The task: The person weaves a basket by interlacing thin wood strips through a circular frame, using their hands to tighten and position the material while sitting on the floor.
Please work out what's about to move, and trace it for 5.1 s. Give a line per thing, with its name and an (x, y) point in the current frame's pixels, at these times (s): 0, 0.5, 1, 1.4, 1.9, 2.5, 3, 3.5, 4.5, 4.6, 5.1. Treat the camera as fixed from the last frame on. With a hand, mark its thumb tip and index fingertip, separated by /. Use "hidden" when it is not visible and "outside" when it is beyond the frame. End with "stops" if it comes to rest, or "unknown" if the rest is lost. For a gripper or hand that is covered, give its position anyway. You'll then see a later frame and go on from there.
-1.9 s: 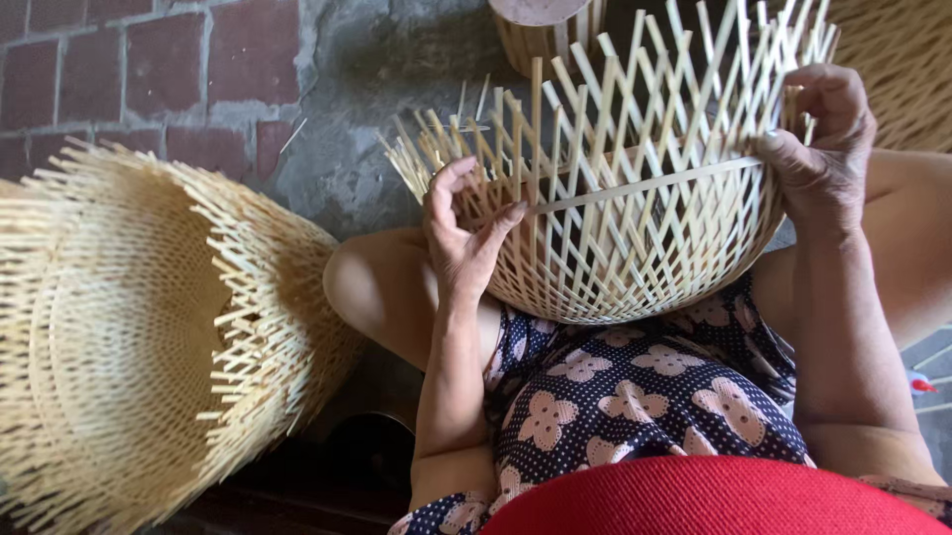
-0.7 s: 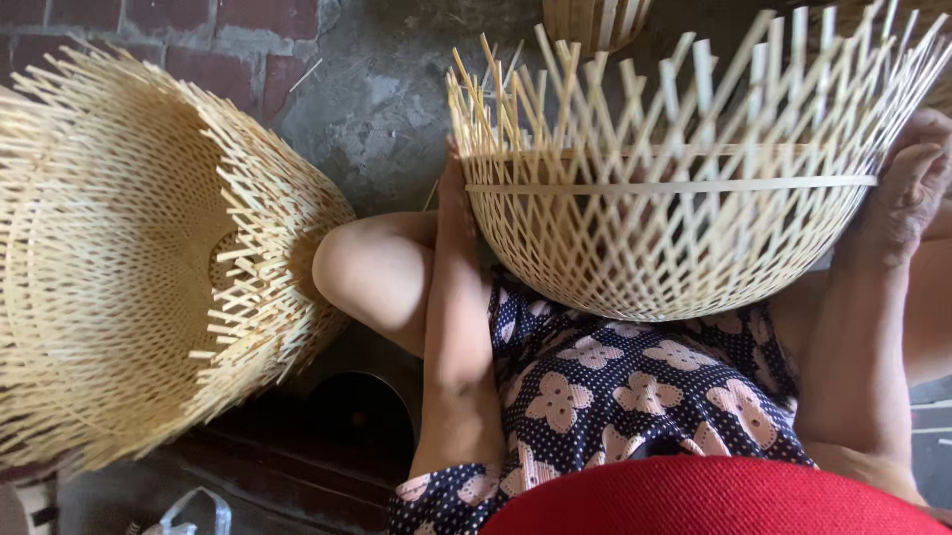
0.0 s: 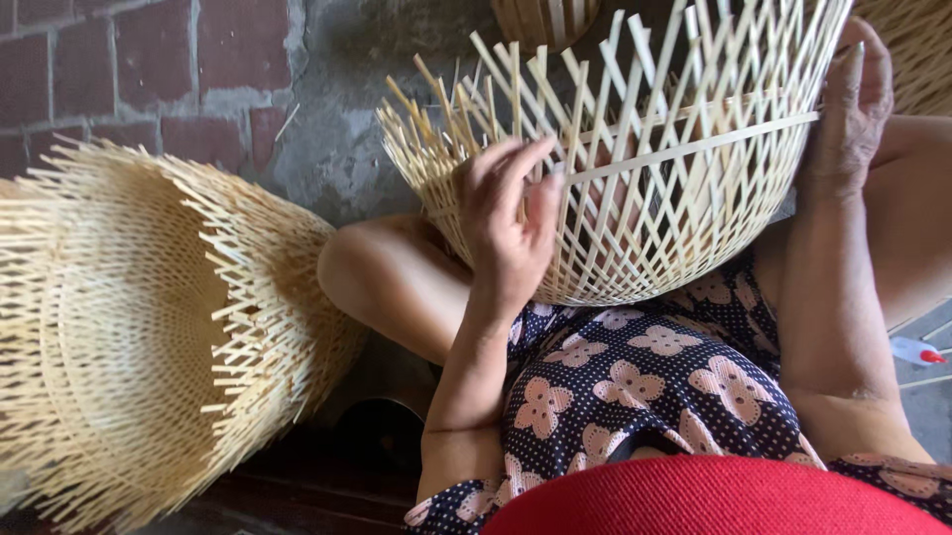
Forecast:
unfinished woven bamboo basket with hoop: (625, 175) (630, 182) (624, 185) (625, 188) (630, 182) (625, 182) (627, 186) (632, 186) (616, 178) (613, 181) (608, 187)
left hand: (554, 173)/(535, 143) (606, 140)/(581, 135) (620, 148)/(598, 138) (636, 173)/(610, 155) (640, 185)/(618, 168) (628, 179)/(610, 172) (611, 183)/(603, 176) (614, 169)/(598, 164) (529, 169)/(500, 136) (533, 174)/(498, 138) (552, 194)/(536, 175)
right hand: (849, 46)/(846, 24) (742, 116)/(745, 119) (669, 176)/(685, 163) (665, 148)/(669, 125) (632, 166)/(627, 133) (624, 150)/(625, 125) (608, 181)/(599, 140) (621, 161)/(613, 135) (634, 181)/(648, 158) (640, 172)/(650, 152) (633, 172)/(654, 155)

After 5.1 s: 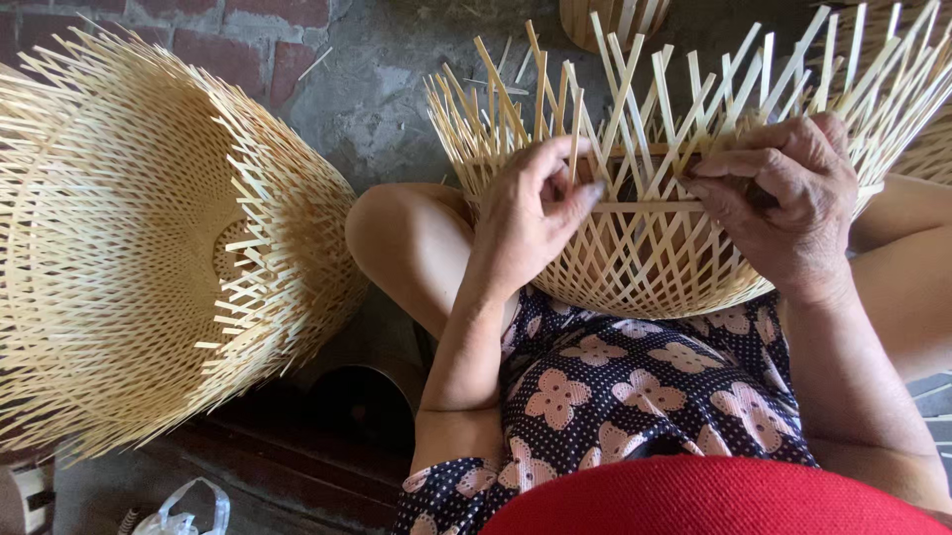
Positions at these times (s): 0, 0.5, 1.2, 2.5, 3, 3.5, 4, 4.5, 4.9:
left hand: (596, 187)/(585, 164) (596, 191)/(580, 193) (617, 193)/(606, 181) (649, 206)/(620, 156) (641, 187)/(619, 131) (628, 197)/(616, 173) (609, 198)/(594, 163) (574, 217)/(522, 156) (569, 189)/(507, 118)
right hand: (685, 180)/(714, 166) (689, 188)/(712, 171) (681, 183)/(704, 171) (660, 179)/(660, 149) (663, 183)/(678, 160) (628, 188)/(641, 155) (640, 194)/(663, 169) (744, 223)/(818, 162) (769, 197)/(861, 107)

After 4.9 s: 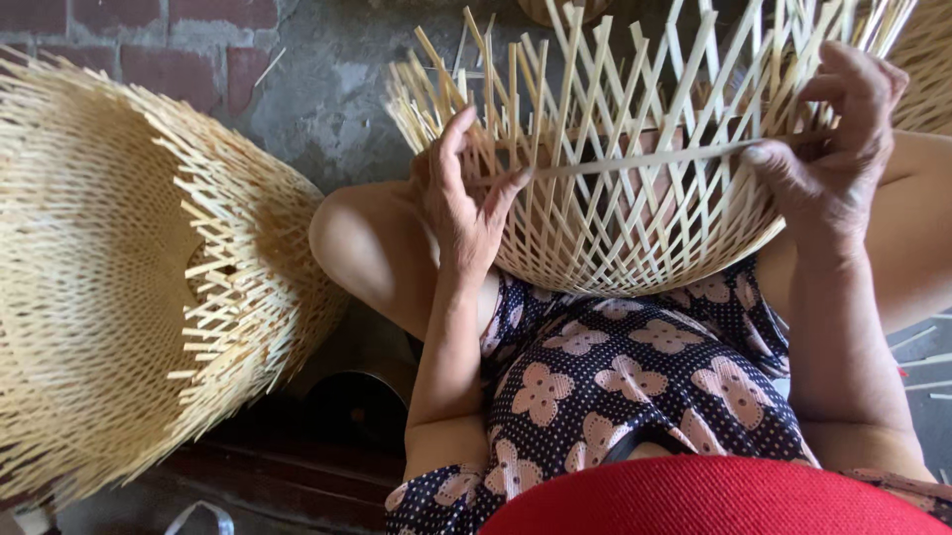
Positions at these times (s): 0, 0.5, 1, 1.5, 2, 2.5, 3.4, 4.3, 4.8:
unfinished woven bamboo basket with hoop: (632, 166) (625, 164) (633, 162) (626, 141) (629, 167) (629, 162) stops
left hand: (534, 174)/(463, 105) (580, 237)/(563, 248) (530, 218)/(523, 226) (417, 90)/(435, 84) (413, 141)/(436, 126) (573, 172)/(558, 145) (653, 158)/(623, 150) (645, 163)/(632, 144) (601, 143)/(578, 98)
right hand: (738, 164)/(824, 63) (755, 155)/(826, 66) (744, 154)/(814, 75) (809, 123)/(854, 54) (858, 75)/(856, 68) (841, 65)/(847, 58) (679, 135)/(683, 114) (653, 127)/(645, 97) (643, 134)/(671, 96)

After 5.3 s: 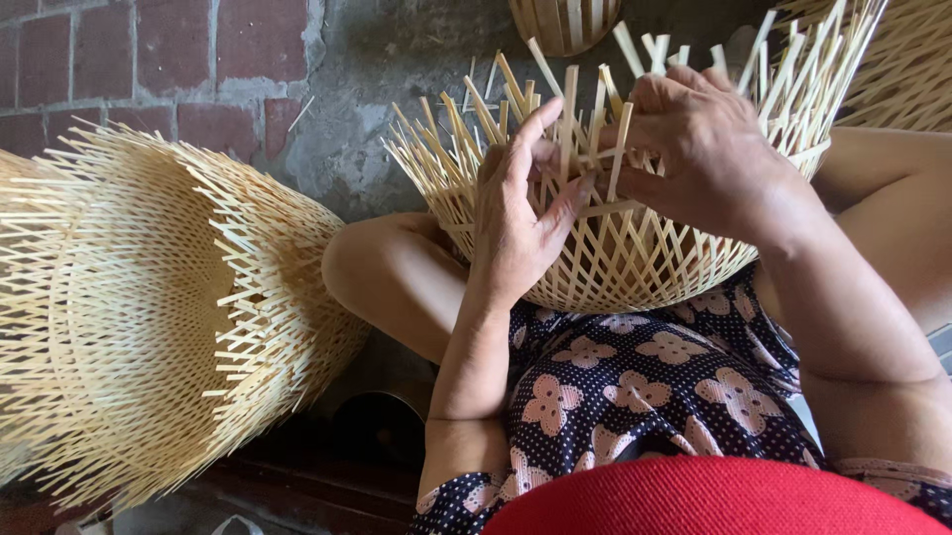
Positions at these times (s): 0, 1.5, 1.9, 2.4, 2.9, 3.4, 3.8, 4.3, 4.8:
unfinished woven bamboo basket with hoop: (622, 187) (612, 187) (601, 187) (604, 189) (603, 190) (606, 188) (612, 187) (613, 184) (618, 182)
left hand: (590, 182)/(549, 116) (575, 187)/(565, 169) (510, 194)/(503, 186) (524, 165)/(488, 129) (551, 182)/(497, 131) (546, 183)/(515, 159) (545, 177)/(517, 153) (582, 186)/(540, 129) (588, 196)/(571, 172)
right hand: (618, 177)/(623, 156) (586, 188)/(593, 168) (656, 192)/(681, 170) (604, 192)/(613, 150) (599, 173)/(624, 158) (594, 172)/(624, 158) (593, 171)/(633, 156) (597, 171)/(627, 156) (603, 162)/(607, 131)

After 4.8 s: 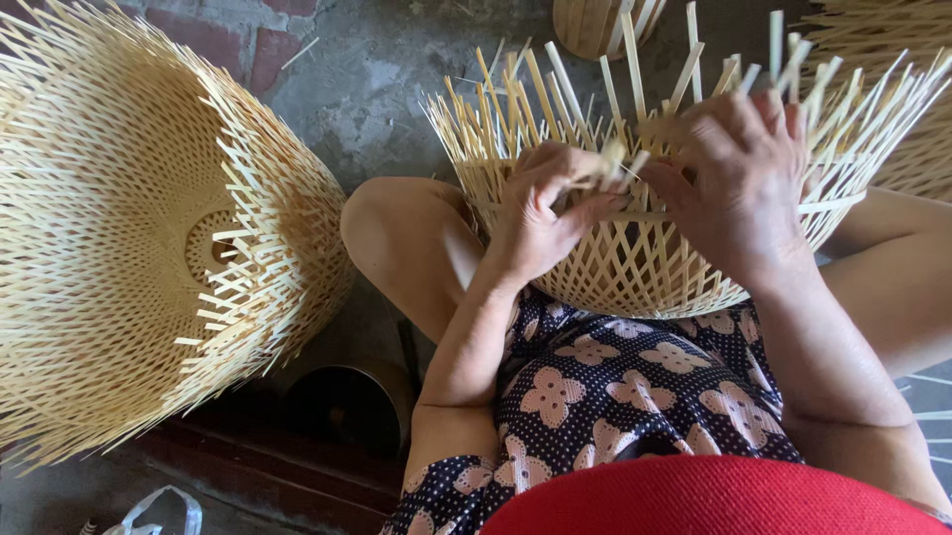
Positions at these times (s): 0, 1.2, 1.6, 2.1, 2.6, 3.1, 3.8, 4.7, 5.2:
unfinished woven bamboo basket with hoop: (657, 190) (655, 195) (655, 198) (648, 197) (672, 199) (661, 194) (656, 190) (646, 187) (659, 170)
left hand: (622, 199)/(615, 172) (608, 202)/(587, 171) (597, 200)/(583, 183) (581, 200)/(531, 146) (567, 217)/(507, 132) (553, 195)/(505, 123) (617, 273)/(579, 196) (586, 231)/(573, 234) (449, 109)/(456, 100)
right hand: (644, 169)/(658, 139) (615, 167)/(639, 141) (598, 169)/(617, 144) (721, 182)/(756, 158) (771, 220)/(893, 113) (779, 207)/(837, 119) (761, 205)/(828, 128) (780, 202)/(838, 137) (847, 172)/(895, 119)

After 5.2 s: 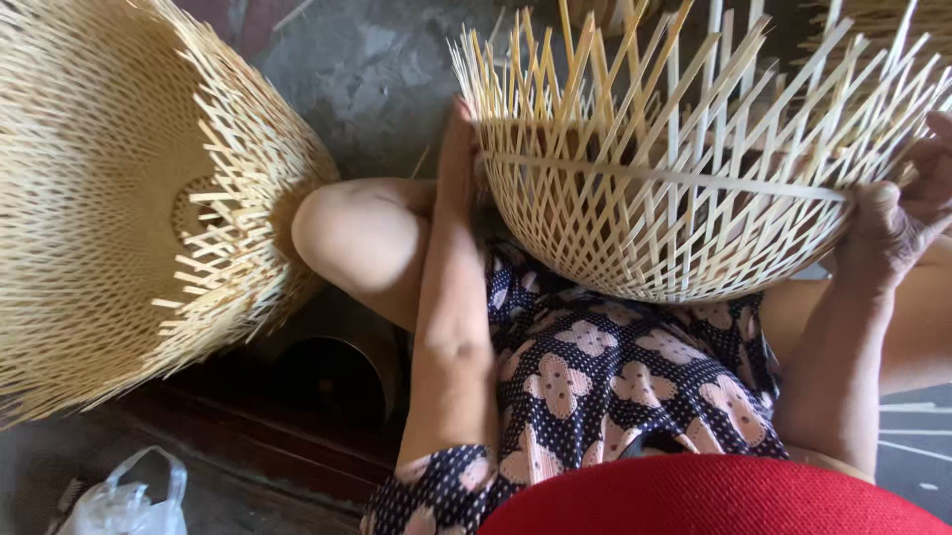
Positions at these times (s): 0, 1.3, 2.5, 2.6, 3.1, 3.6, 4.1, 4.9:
unfinished woven bamboo basket with hoop: (672, 171) (670, 198) (674, 196) (675, 195) (666, 199) stops
left hand: (460, 110)/(468, 100) (655, 216)/(635, 161) (658, 210)/(654, 193) (651, 207)/(653, 204) (642, 216)/(631, 200) (639, 217)/(626, 208) (602, 191)/(581, 147) (632, 214)/(616, 194)
right hand: (867, 173)/(921, 117) (930, 146)/(934, 118) (708, 190)/(726, 169) (676, 189)/(696, 153) (671, 184)/(681, 159) (655, 200)/(671, 179) (662, 184)/(676, 170) (648, 197)/(671, 170)

